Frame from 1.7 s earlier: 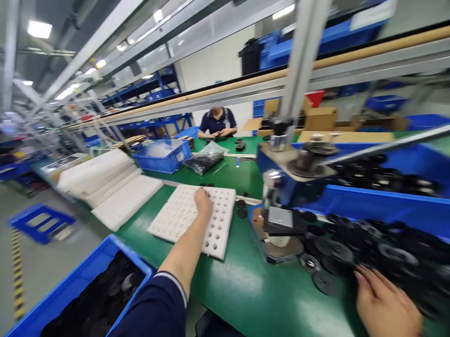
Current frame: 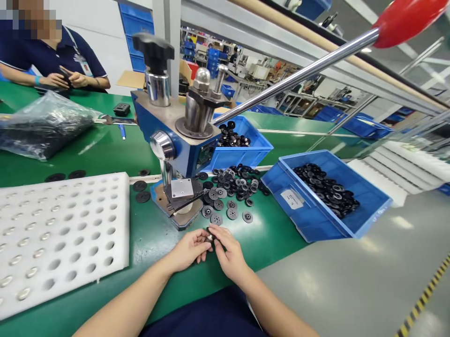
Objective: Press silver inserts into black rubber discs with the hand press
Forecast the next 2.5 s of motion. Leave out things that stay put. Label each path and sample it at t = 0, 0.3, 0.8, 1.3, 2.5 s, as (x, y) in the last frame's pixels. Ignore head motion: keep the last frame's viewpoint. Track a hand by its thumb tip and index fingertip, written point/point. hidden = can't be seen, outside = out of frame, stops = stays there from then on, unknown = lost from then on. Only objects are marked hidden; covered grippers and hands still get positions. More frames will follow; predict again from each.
small silver insert: (210, 238) (210, 232) (210, 236) (206, 231) (213, 249)
black rubber disc: (210, 236) (209, 233) (209, 236) (206, 232) (210, 247)
small black rubber disc: (249, 202) (249, 202) (245, 210) (220, 237) (214, 248)
left hand: (215, 244)/(212, 241) (214, 241)/(211, 240) (215, 245)/(212, 242) (213, 237)/(209, 237) (213, 246)/(216, 250)
right hand: (217, 241)/(207, 230) (233, 228)/(227, 212) (241, 211)/(243, 208) (217, 243)/(219, 226) (211, 256)/(209, 239)

